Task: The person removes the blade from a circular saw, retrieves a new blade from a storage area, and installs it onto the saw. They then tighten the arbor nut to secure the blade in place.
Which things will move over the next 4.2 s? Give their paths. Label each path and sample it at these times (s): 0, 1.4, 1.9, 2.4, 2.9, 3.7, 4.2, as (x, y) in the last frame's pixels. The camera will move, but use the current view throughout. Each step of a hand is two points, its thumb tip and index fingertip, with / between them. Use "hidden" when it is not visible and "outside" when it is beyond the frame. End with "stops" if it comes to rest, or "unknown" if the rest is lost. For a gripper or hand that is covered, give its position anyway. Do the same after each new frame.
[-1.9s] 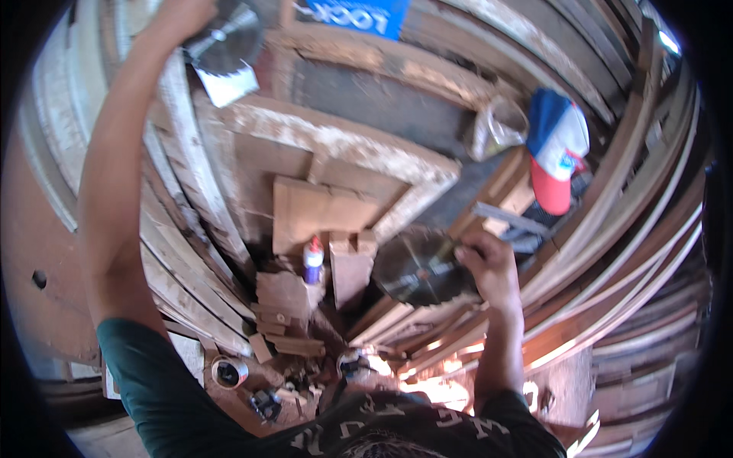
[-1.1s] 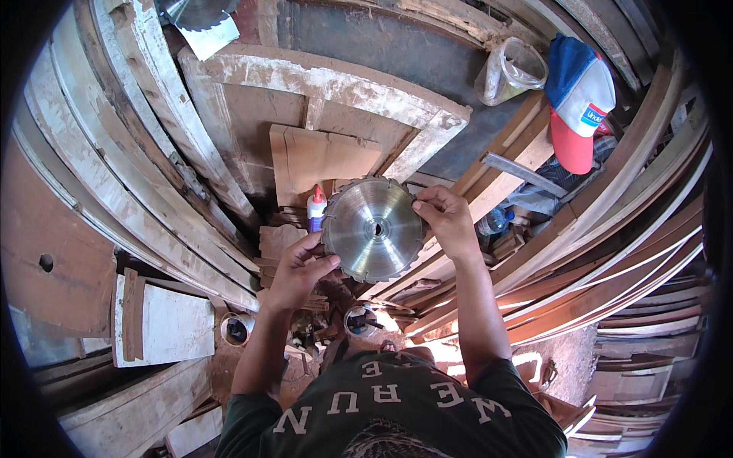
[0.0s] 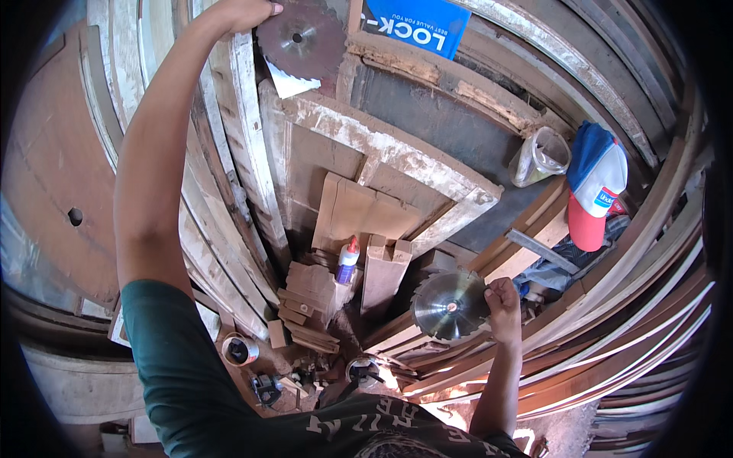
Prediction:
shiny silver saw blade: (451, 306) (444, 317) (448, 333) (453, 336) (482, 420) outside outside
left hand: (277, 13)/(288, 2) outside outside (385, 130)/(373, 92) (511, 442)/(515, 434) outside outside
right hand: (487, 291)/(490, 290) (477, 303)/(479, 301) (478, 318)/(481, 315) (513, 349)/(513, 349) (521, 444)/(514, 447) outside outside

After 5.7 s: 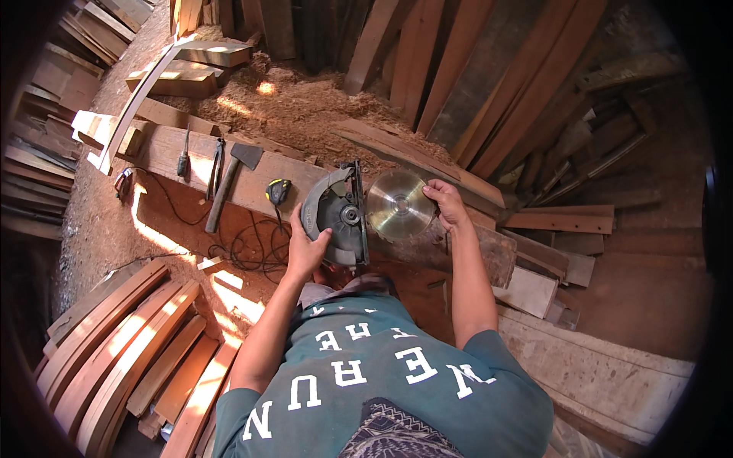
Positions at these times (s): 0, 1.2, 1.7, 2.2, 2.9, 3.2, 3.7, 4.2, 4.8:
shiny silver saw blade: (401, 205) (352, 214) stops
black arbor flange with bolt: (461, 248) (461, 248) (461, 248) (461, 248) (465, 246) (432, 243) (313, 261) (315, 255) (354, 213)
left hand: (328, 230)/(300, 203) (334, 232)/(300, 204) (333, 232)/(300, 204) (267, 250)/(256, 243) (272, 291)/(264, 281) (298, 278)/(294, 267) (305, 258)/(319, 261) (310, 257)/(320, 262) (305, 257)/(305, 246)
right hand: (423, 187)/(423, 188) (379, 212)/(382, 205) (383, 212)/(385, 207) (473, 248)/(475, 242) (464, 246)/(471, 241) (421, 249)/(428, 233) (313, 267)/(318, 261) (318, 274)/(310, 251) (352, 226)/(356, 206)

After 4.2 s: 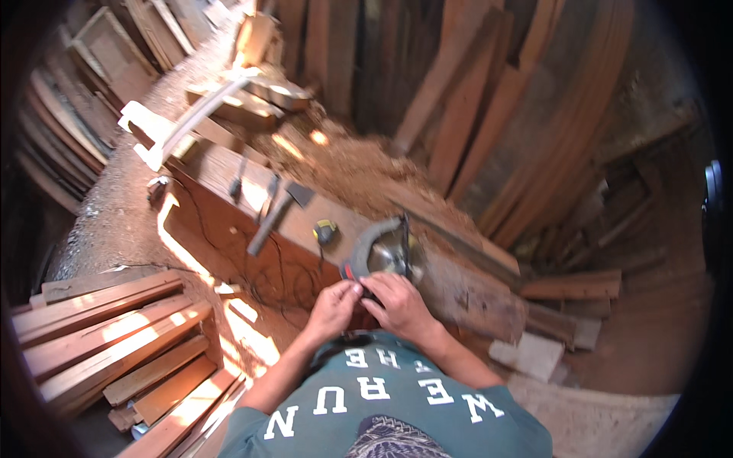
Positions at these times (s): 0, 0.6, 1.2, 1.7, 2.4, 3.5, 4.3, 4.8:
black arbor flange with bolt: (363, 287) (396, 260) (396, 259) (396, 261) (398, 262) (382, 266) (400, 261) (403, 262)
left hand: (359, 288)/(365, 295) (350, 290)/(350, 281) (345, 306)/(344, 294) (340, 307)/(338, 295) (341, 300)/(341, 286) (350, 297)/(344, 291) (365, 294)/(356, 286) (374, 290)/(362, 257)
right hand: (367, 302)/(365, 280) (395, 270)/(400, 253) (394, 266)/(401, 255) (399, 268)/(403, 257) (396, 271)/(398, 252) (469, 275)/(469, 271) (404, 263)/(398, 259) (400, 262)/(407, 260)

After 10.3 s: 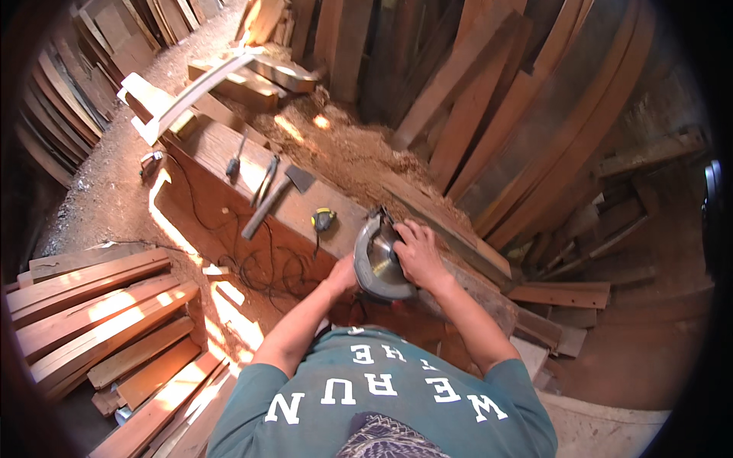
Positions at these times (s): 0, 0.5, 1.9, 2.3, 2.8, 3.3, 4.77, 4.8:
L-shaped hex key: hidden (463, 289) (458, 293) (472, 292) (436, 253) (409, 253) hidden hidden
left hand: (375, 273)/(371, 255) (372, 277)/(367, 263) (360, 279)/(355, 265) (369, 277)/(365, 263) (369, 278)/(364, 261) (368, 278)/(365, 263) (374, 287)/(368, 269) (374, 287)/(368, 269)
right hand: (399, 253)/(400, 247) (399, 255)/(398, 249) (455, 299)/(458, 300) (466, 295)/(472, 294) (440, 263)/(437, 254) (414, 258)/(414, 255) (411, 250)/(412, 242) (416, 254)/(416, 244)

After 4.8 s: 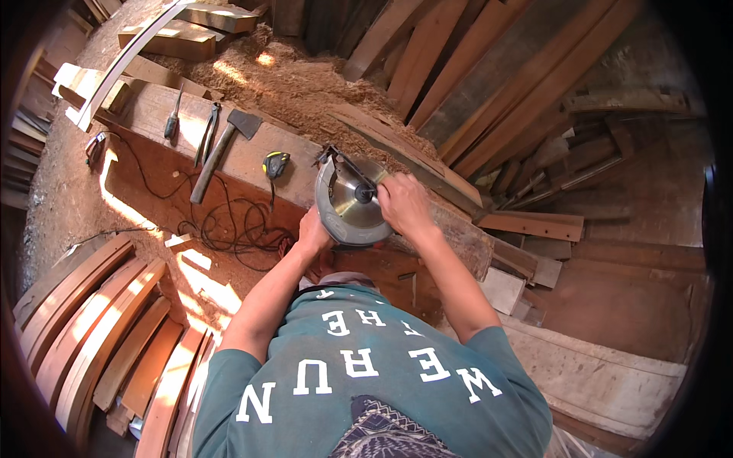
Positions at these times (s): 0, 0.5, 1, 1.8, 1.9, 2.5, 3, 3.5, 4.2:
L-shaped hex key: hidden hidden (375, 189) (440, 206) (446, 208) (481, 219) (457, 211) (457, 211) hidden
small black guard lever: (429, 229) (429, 229) (429, 229) (429, 229) (429, 229) (429, 229) (416, 230) (453, 227) (368, 173)
left hand: (341, 228)/(332, 208) (340, 221)/(330, 206) (341, 219)/(331, 207) (342, 217)/(330, 206) (343, 218)/(332, 207) (327, 223)/(318, 199) (278, 215)/(275, 208) (289, 189)/(287, 182) (322, 177)/(313, 167)
right hand: (384, 188)/(383, 177) (384, 200)/(368, 188) (392, 195)/(382, 187) (357, 208)/(360, 206) (351, 207)/(358, 205) (463, 216)/(466, 206) (400, 233)/(407, 230) (444, 224)/(445, 222) (362, 173)/(362, 166)

